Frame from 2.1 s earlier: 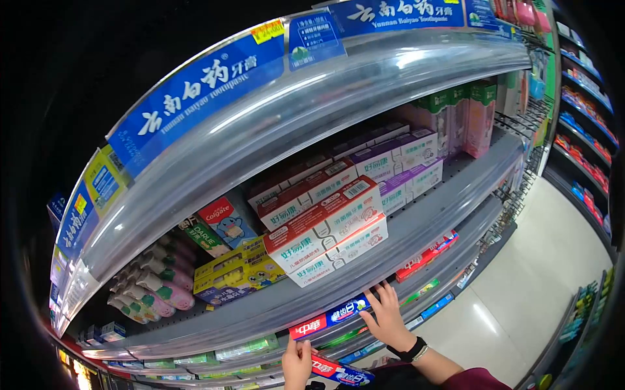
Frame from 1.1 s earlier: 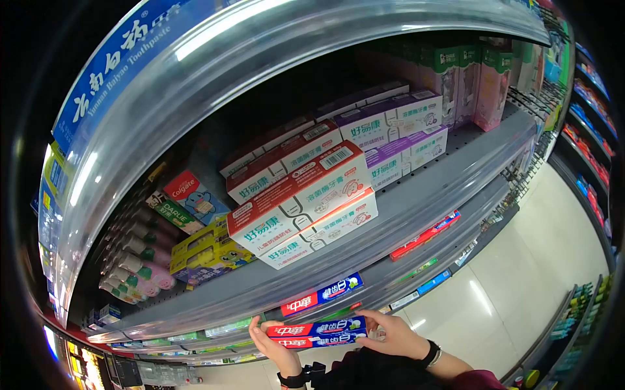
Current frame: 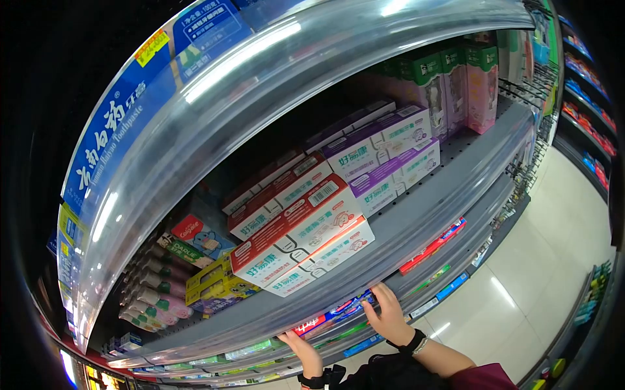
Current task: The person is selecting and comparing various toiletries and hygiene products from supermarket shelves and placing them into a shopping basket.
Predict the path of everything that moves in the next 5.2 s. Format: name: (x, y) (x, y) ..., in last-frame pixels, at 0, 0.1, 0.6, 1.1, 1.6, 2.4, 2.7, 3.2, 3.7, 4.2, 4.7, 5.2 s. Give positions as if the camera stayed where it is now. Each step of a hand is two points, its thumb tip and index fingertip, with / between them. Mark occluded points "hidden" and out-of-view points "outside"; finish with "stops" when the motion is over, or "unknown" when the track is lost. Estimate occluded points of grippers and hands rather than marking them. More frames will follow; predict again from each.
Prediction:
red and blue toothpaste box: (332, 317) (332, 318) (328, 323) (326, 332) (322, 375) hidden hidden hidden hidden hidden hidden hidden
left hand: (284, 328)/(274, 318) (283, 324)/(270, 316) (290, 333)/(275, 323) (301, 342)/(282, 333) outside unknown
right hand: (364, 301)/(369, 281) (364, 304)/(369, 283) (361, 307)/(367, 289) (356, 314)/(365, 298) outside/(348, 382) outside unknown

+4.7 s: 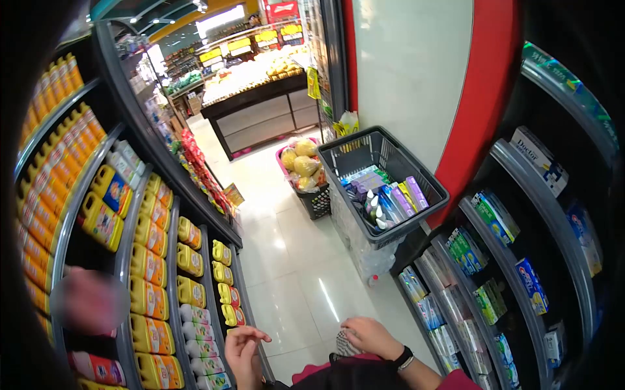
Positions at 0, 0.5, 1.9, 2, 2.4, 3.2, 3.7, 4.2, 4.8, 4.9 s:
pink pump bottle with green label: hidden (375, 202) (375, 202) (375, 202) (377, 202) (386, 185) (353, 191) (386, 243) (449, 334) (460, 366)
yellow-green pump bottle: hidden (380, 208) (380, 208) (380, 208) (382, 200) (384, 182) (360, 182) (394, 257) outside outside
left hand: (252, 337)/(247, 330) (384, 202)/(391, 196) (345, 85)/(351, 82) (343, 87)/(349, 86) (350, 101)/(355, 98) (354, 116)/(358, 114) (370, 149)/(380, 157) (399, 221)/(404, 229) (488, 360)/(481, 365) outside
right hand: (346, 332)/(345, 325) (403, 253)/(403, 250) (396, 141)/(399, 138) (390, 143)/(394, 141) (374, 170)/(380, 165) (387, 145)/(393, 143) (380, 142)/(385, 144) (414, 240)/(422, 236) outside outside

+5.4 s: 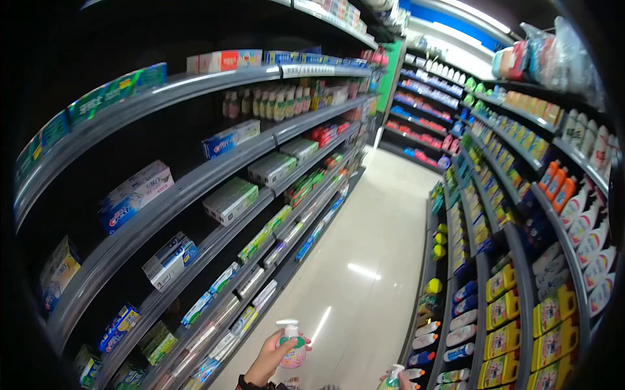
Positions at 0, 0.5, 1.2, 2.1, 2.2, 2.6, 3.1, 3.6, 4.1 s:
pink pump bottle with green label: (291, 350) (338, 274) hidden (309, 171) (309, 169) (328, 124) (334, 92) (327, 95) (327, 96)
yellow-green pump bottle: (392, 382) (405, 279) hidden (296, 111) stops
left hand: (294, 337)/(299, 334) (340, 263)/(338, 263) unknown
right hand: (399, 370)/(389, 367) (414, 263)/(406, 263) unknown

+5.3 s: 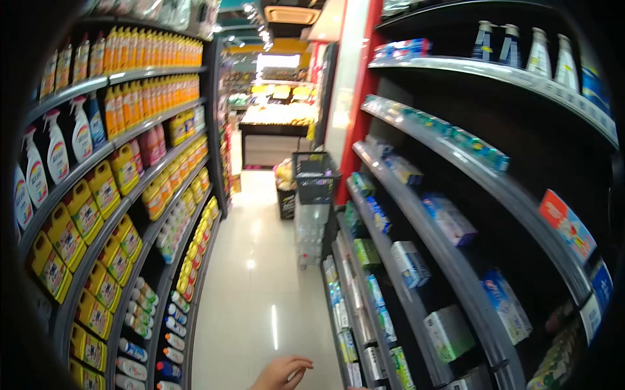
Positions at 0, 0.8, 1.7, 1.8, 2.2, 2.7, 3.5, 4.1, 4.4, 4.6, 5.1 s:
purple and white toothpaste box: hidden hidden (339, 168) (339, 168) (339, 168) (339, 168) (344, 166) (332, 163) (315, 150) stops
purple and white toothpaste box: hidden hidden (335, 176) (335, 176) (335, 176) (335, 176) (335, 176) (335, 176) (335, 176) (339, 176) (340, 188)
left hand: (288, 359)/(295, 355) (194, 318)/(198, 317) (228, 169)/(231, 170) (230, 159)/(232, 160) (242, 144)/(244, 144) (277, 131)/(279, 131) (317, 127)/(318, 127) (319, 128)/(323, 127) stops
right hand: outside/(344, 381) (247, 335)/(250, 329) (259, 198)/(264, 199) (258, 188)/(262, 190) (259, 166)/(262, 168) (283, 148)/(286, 150) (336, 147)/(340, 147) (330, 143)/(334, 143) (320, 132)/(323, 133) (328, 145)/(333, 147) (335, 159)/(340, 159)

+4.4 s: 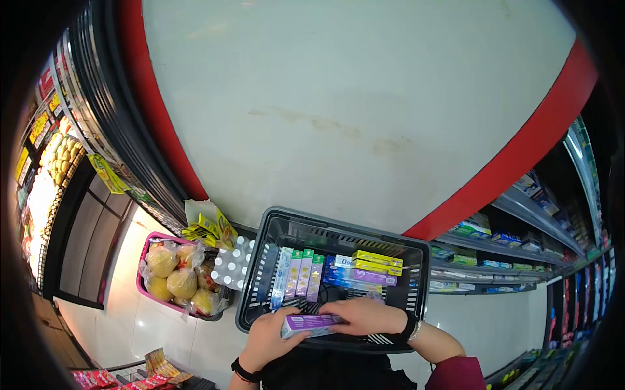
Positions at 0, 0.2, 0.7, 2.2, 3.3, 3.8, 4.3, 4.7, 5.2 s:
purple and white toothpaste box: (311, 325) (299, 320) (304, 319) (451, 371) hidden hidden hidden (552, 315) (564, 296)
purple and white toothpaste box: (373, 278) (373, 275) (372, 274) (464, 360) hidden hidden (555, 315) (559, 312) (571, 289)
left hand: (308, 332)/(297, 310) (295, 325)/(284, 307) (297, 317)/(289, 298) (488, 355)/(486, 345) unknown
right hand: (334, 328)/(324, 312) (353, 296)/(358, 280) (370, 280)/(374, 268) (512, 361)/(511, 350) unknown

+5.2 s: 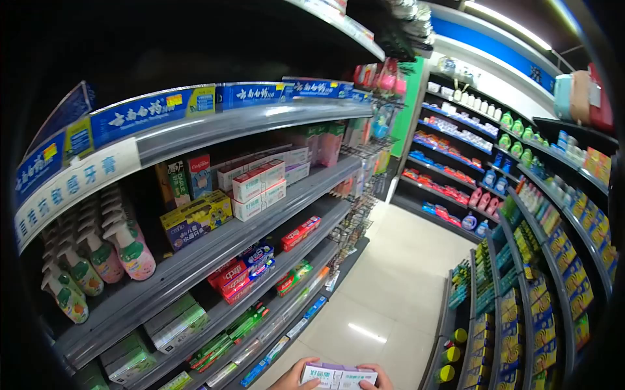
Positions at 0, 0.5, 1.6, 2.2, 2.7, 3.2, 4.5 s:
purple and white toothpaste box: (337, 386) (326, 298) (343, 164) (337, 161) (340, 171) (339, 153) (316, 155)
purple and white toothpaste box: (339, 372) (309, 321) (302, 215) (298, 214) (285, 229) stops
left hand: (317, 378)/(317, 360) (312, 302)/(295, 288) (345, 167)/(325, 161) (337, 164)/(319, 162) (337, 182)/(317, 176) (336, 181)/(324, 171) (333, 189)/(332, 182)
right hand: (358, 384)/(360, 368) (342, 287)/(336, 269) (352, 157)/(341, 147) (347, 153)/(337, 149) (354, 158)/(342, 159) (356, 145)/(346, 149) (339, 162)/(341, 151)

